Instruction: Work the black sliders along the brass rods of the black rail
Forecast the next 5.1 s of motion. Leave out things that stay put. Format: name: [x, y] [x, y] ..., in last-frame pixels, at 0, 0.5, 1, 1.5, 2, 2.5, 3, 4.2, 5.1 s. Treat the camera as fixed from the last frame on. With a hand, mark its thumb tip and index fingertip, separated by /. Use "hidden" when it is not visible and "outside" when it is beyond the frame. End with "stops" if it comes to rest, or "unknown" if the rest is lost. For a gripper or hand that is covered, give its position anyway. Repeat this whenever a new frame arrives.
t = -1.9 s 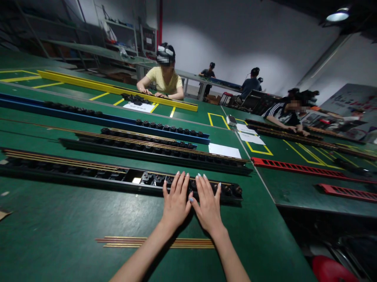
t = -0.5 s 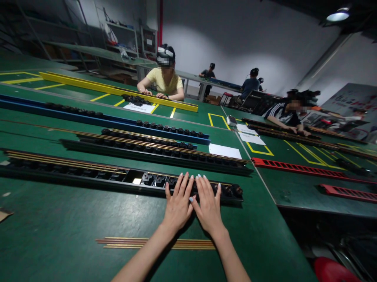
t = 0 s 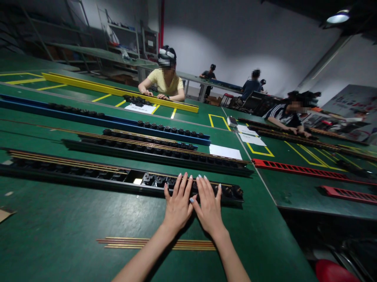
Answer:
left hand: [192, 195]/[192, 177] [189, 191]/[186, 175] [188, 191]/[186, 175] [185, 189]/[182, 173] [182, 186]/[178, 171] [178, 184]/[174, 169] [175, 182]/[172, 169] [172, 180]/[168, 168] [176, 182]/[174, 169]

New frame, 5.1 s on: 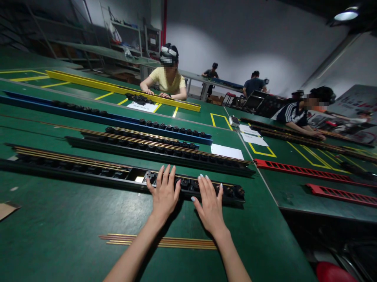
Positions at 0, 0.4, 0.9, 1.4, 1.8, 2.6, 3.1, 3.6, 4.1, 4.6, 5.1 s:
left hand: [177, 181]/[175, 168] [180, 184]/[181, 170] [183, 186]/[185, 172] [188, 190]/[188, 173] [189, 191]/[190, 174] [196, 198]/[195, 179] [196, 198]/[196, 179] [197, 198]/[196, 180] [197, 197]/[194, 178] [197, 197]/[194, 179] [192, 196]/[193, 177]

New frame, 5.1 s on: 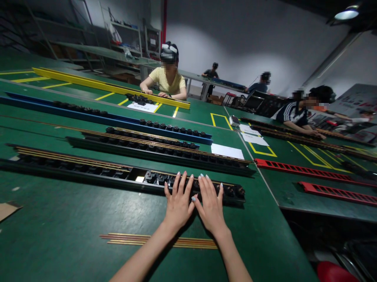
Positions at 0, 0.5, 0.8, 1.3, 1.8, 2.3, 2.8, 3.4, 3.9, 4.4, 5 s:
left hand: [193, 195]/[193, 177] [192, 193]/[191, 176] [190, 191]/[192, 175] [189, 190]/[191, 175] [188, 190]/[191, 176] [188, 190]/[191, 175] [190, 190]/[189, 174] [188, 188]/[185, 173] [186, 187]/[183, 172] [185, 186]/[182, 171] [182, 183]/[176, 168]

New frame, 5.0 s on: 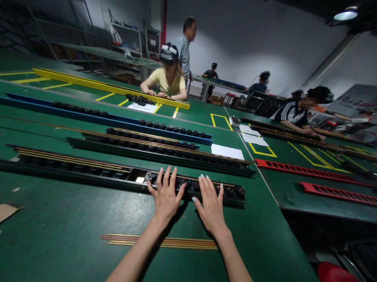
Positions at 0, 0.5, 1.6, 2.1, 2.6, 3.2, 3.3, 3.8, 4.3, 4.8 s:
brass rod: hidden hidden hidden [165, 240] [165, 240] [166, 243] [168, 243] [192, 205] [191, 182] [199, 188]
left hand: [181, 183]/[176, 169] [176, 181]/[171, 167] [188, 198]/[194, 189] [164, 238]/[172, 227] [163, 244]/[169, 238] [162, 248]/[168, 245] [162, 247]/[169, 244] [185, 208]/[191, 203] [180, 196]/[187, 181] [186, 200]/[191, 183]
right hand: [194, 197]/[199, 178] [194, 197]/[199, 178] [201, 203]/[196, 193] [184, 233]/[176, 220] [187, 246]/[177, 235] [186, 245]/[179, 243] [186, 245]/[180, 244] [207, 212]/[203, 206] [204, 189]/[200, 185] [208, 193]/[205, 189]

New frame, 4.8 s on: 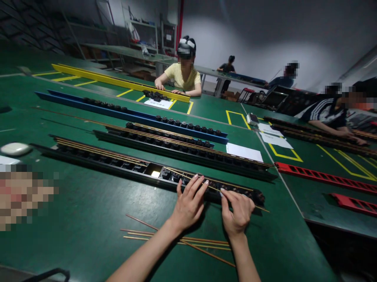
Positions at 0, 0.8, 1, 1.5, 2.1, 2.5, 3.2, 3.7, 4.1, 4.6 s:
brass rod: [216, 189] [214, 191] [212, 192] [209, 191] [206, 191] [205, 192] [205, 193] [212, 189] [207, 191] [204, 191]
brass rod with reddish tip: [180, 240] [180, 240] [180, 240] [178, 237] [180, 215] [179, 215] stops
bunch of brass rods: [178, 240] [178, 240] [178, 240] [179, 239] [178, 233] [182, 222] stops
left hand: [200, 199]/[207, 183] [206, 216]/[213, 203] outside/[222, 273] outside/[243, 271] [228, 266]/[231, 244] [223, 244]/[222, 240] [223, 241]/[228, 240] [208, 221]/[221, 207] [194, 198]/[206, 188] [189, 193]/[199, 187]

